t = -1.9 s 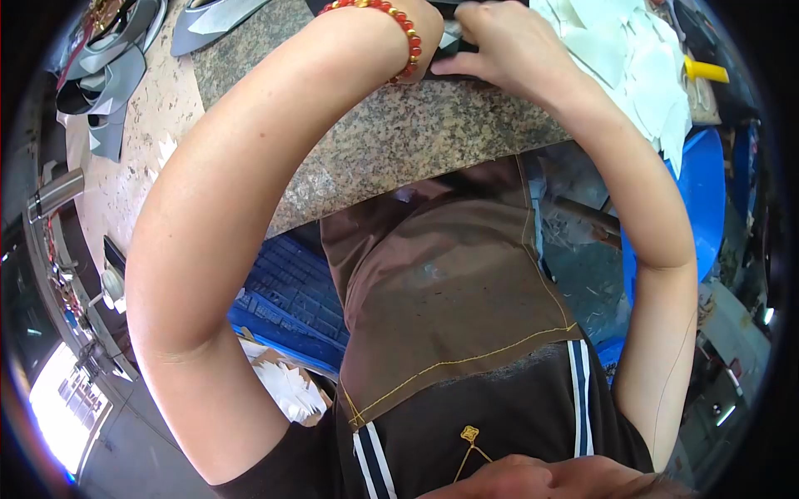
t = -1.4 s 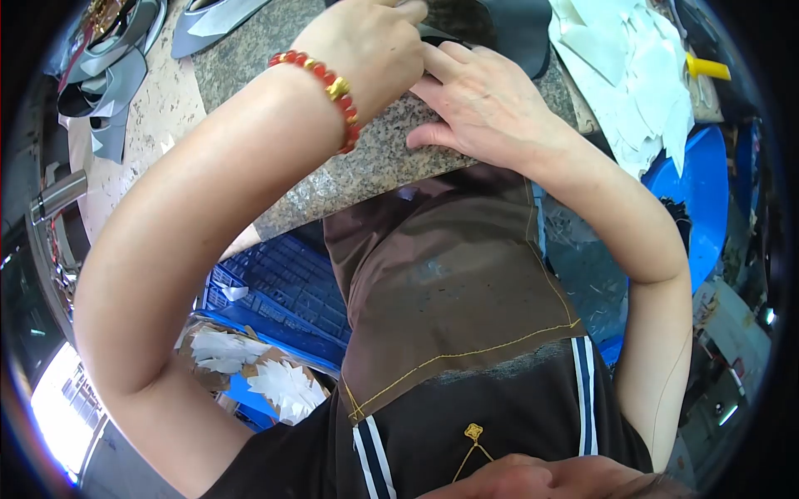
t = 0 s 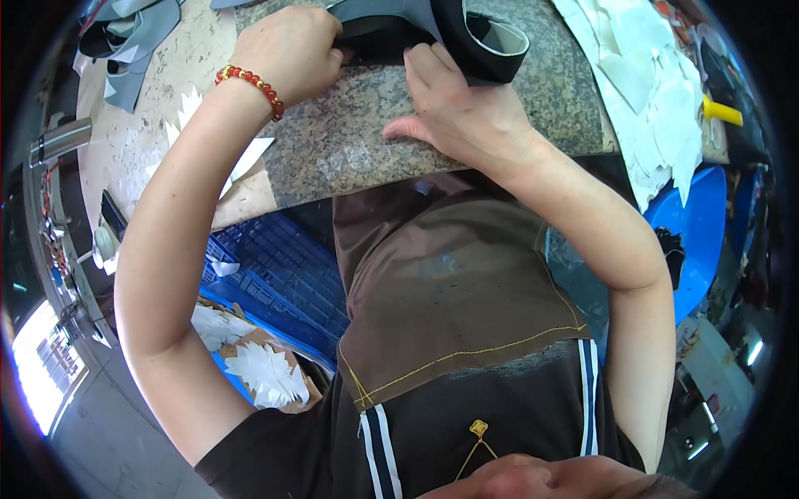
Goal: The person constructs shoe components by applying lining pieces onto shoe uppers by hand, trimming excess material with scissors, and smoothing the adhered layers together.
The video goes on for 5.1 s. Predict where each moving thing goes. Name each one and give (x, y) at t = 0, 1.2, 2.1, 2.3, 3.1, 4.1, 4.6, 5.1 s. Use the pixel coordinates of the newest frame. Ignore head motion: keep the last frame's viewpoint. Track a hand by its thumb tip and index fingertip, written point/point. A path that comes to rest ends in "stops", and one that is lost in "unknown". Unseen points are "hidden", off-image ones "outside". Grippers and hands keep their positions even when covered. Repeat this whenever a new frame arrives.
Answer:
grey shoe upper with black lining: (424, 27) outside (528, 139) outside outside outside outside outside
left hand: (334, 51)/(319, 41) (437, 10)/(434, 16) (428, 8)/(547, 50) unknown
right hand: (402, 127)/(426, 74) (470, 46)/(487, 11) (568, 158)/(582, 142) (598, 91)/(618, 45) (469, 121)/(503, 74) (446, 114)/(469, 71) (435, 118)/(468, 79) (428, 114)/(433, 40)

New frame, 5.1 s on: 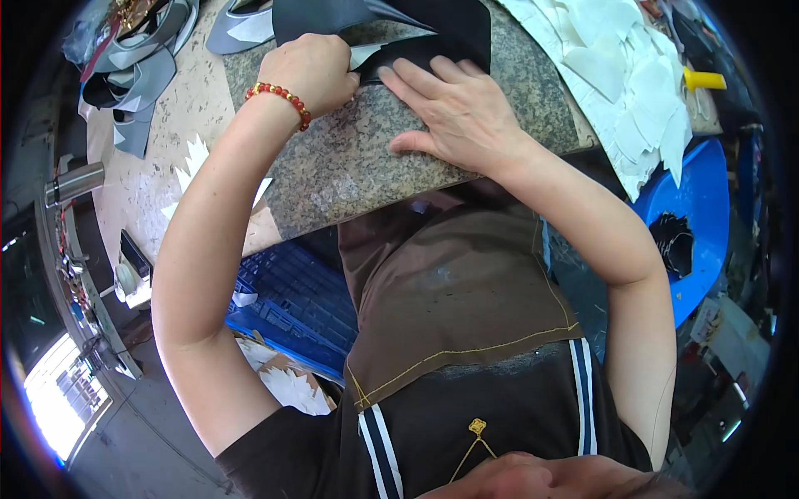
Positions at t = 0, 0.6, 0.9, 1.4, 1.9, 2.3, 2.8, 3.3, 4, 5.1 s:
grey shoe upper with black lining: (387, 31) (408, 26) (421, 25) (390, 82) (365, 111) (375, 101) (380, 112) (401, 171) (373, 146) (387, 142)
left hand: (345, 74)/(331, 69) (474, 142)/(474, 84) (477, 54)/(460, 47) (475, 241)/(491, 146) (355, 258)/(387, 233) (323, 171)/(326, 174) (358, 156)/(329, 157) (367, 174)/(342, 181) (381, 168)/(393, 100) (375, 118)/(346, 84)
right hand: (400, 141)/(393, 73) (498, 49)/(527, 17) (514, 71)/(524, 33) (438, 49)/(422, 35) outside (405, 71)/(424, 13) (409, 76)/(441, 36) (428, 136)/(393, 101) (422, 140)/(405, 103) (439, 123)/(434, 99)

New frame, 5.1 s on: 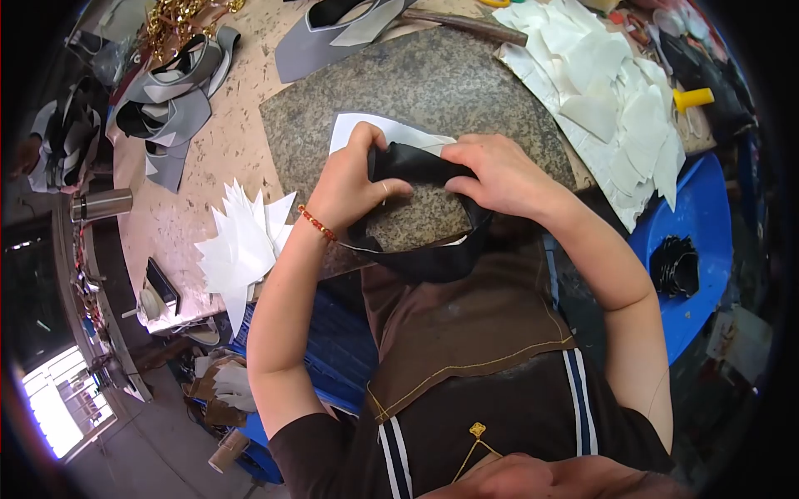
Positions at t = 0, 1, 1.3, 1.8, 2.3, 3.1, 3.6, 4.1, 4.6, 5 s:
grey shoe upper with black lining: (412, 197) (418, 204) (417, 209) (410, 198) (415, 199) (415, 190) (421, 199) (425, 204) (426, 200) (444, 208)
left hand: (402, 176)/(377, 146) (399, 168)/(378, 140) (391, 181)/(380, 158) (355, 203)/(340, 201) (392, 175)/(370, 163) (390, 155)/(368, 144) (378, 174)/(378, 158) (383, 164)/(371, 157) (351, 207)/(351, 171) (365, 173)/(356, 146)
right hand: (455, 180)/(451, 159) (442, 172)/(445, 154) (434, 163)/(422, 144) (418, 137)/(427, 142) (417, 160)/(424, 143) (420, 127)/(431, 111) (426, 155)/(417, 141) (406, 155)/(405, 133) (405, 165)/(376, 152) (405, 185)/(408, 157)

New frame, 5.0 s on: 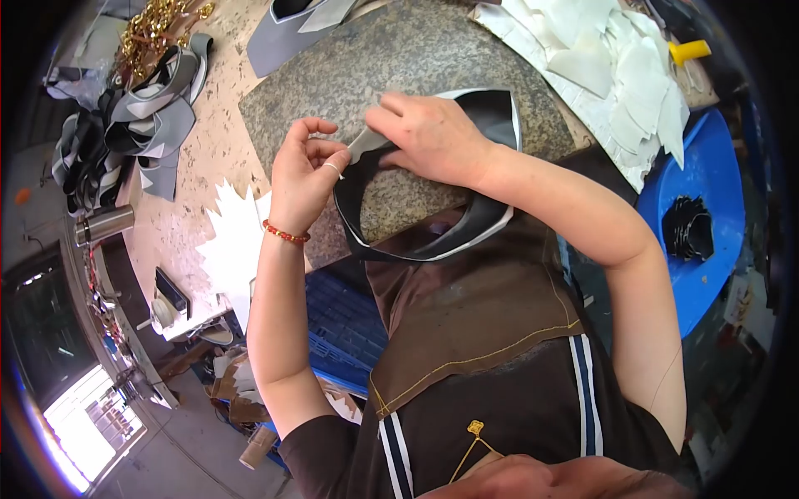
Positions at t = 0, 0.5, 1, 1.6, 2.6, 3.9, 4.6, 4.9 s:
grey shoe upper with black lining: (431, 181) (451, 185) (455, 192) (445, 190) (448, 184) (453, 180) (415, 139) (387, 123)
left hand: (345, 155)/(332, 129) (364, 173)/(365, 155) (384, 207)/(365, 192) (366, 200)/(351, 184) (392, 156)/(396, 128) (393, 168)/(408, 149) (353, 156)/(356, 107) (294, 181)/(287, 170)
right hand: (388, 161)/(385, 132) (405, 169)/(405, 165) (400, 176)/(392, 175) (391, 167)/(389, 140) (421, 136)/(429, 122) (420, 129)/(438, 115) (558, 46)/(566, 35) unknown

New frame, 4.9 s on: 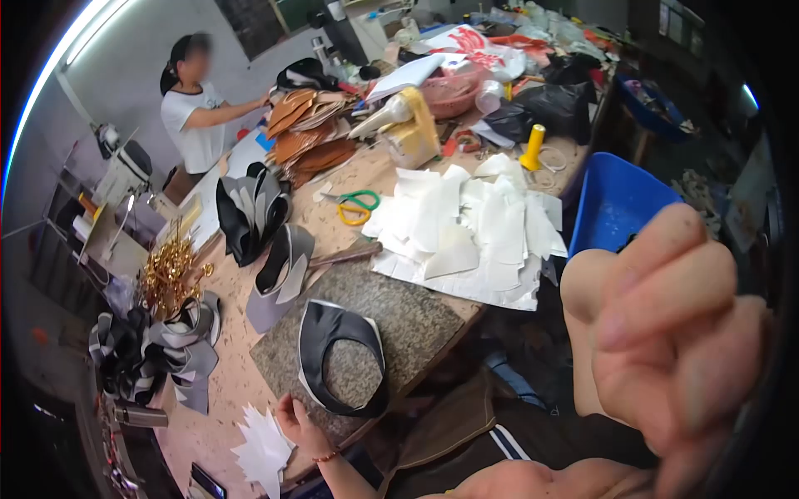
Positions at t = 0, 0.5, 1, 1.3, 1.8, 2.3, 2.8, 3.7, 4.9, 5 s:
grey shoe upper with black lining: (342, 357) (342, 357) (342, 357) (342, 357) (345, 355) (356, 360) (356, 370) (337, 368) (318, 413) (313, 409)
wooden-handled hammer: (342, 256) (342, 256) (342, 256) (342, 256) (342, 256) (342, 256) (342, 256) (342, 256) (343, 376) (348, 364)
left hand: (295, 400)/(289, 394) (317, 403)/(312, 397) (319, 405)/(312, 397) (314, 402)/(307, 395) (310, 346)/(292, 330) (337, 361)/(305, 335) (328, 356)/(312, 343) (303, 345)/(292, 326) (342, 418)/(335, 410) (343, 418)/(338, 410)

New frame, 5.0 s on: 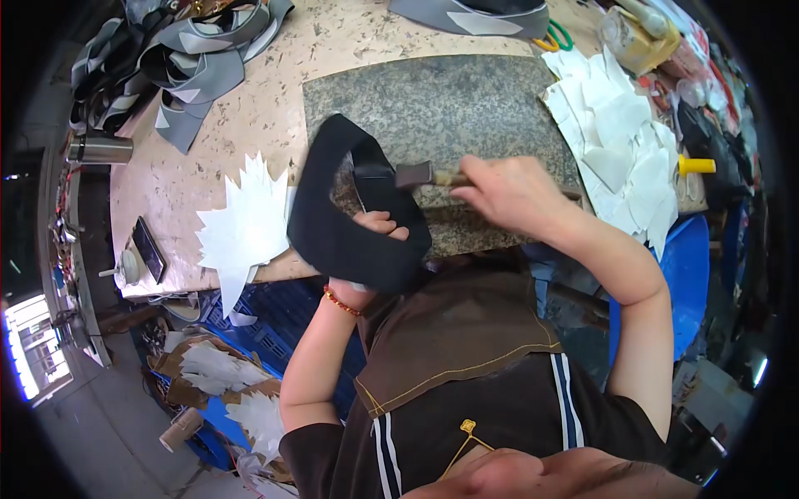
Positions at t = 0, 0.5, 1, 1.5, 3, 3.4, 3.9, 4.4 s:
grey shoe upper with black lining: (357, 206) (372, 231) (139, 189) (171, 199) stops
grey shoe upper with black lining: (472, 15) (472, 15) (472, 15) outside (422, 178) (422, 178) (454, 215) (461, 211)
wooden-handled hammer: (459, 180) (475, 232) (500, 83) (484, 57) stops
bunch of grey shoe uppers: (202, 60) (202, 60) (202, 60) (202, 60) outside (302, 34) stops
left hand: (399, 243)/(405, 231) (399, 252)/(408, 235) (181, 208)/(166, 218) (216, 238)/(200, 223) outside (258, 45)/(244, 32) (295, 221)/(275, 203) (260, 236)/(259, 235)
right hand: (460, 193)/(481, 179) (477, 237)/(494, 217) (493, 87)/(498, 72) outside (494, 205)/(508, 193) (526, 183)/(527, 176) (480, 203)/(473, 146) (304, 256)/(269, 207)

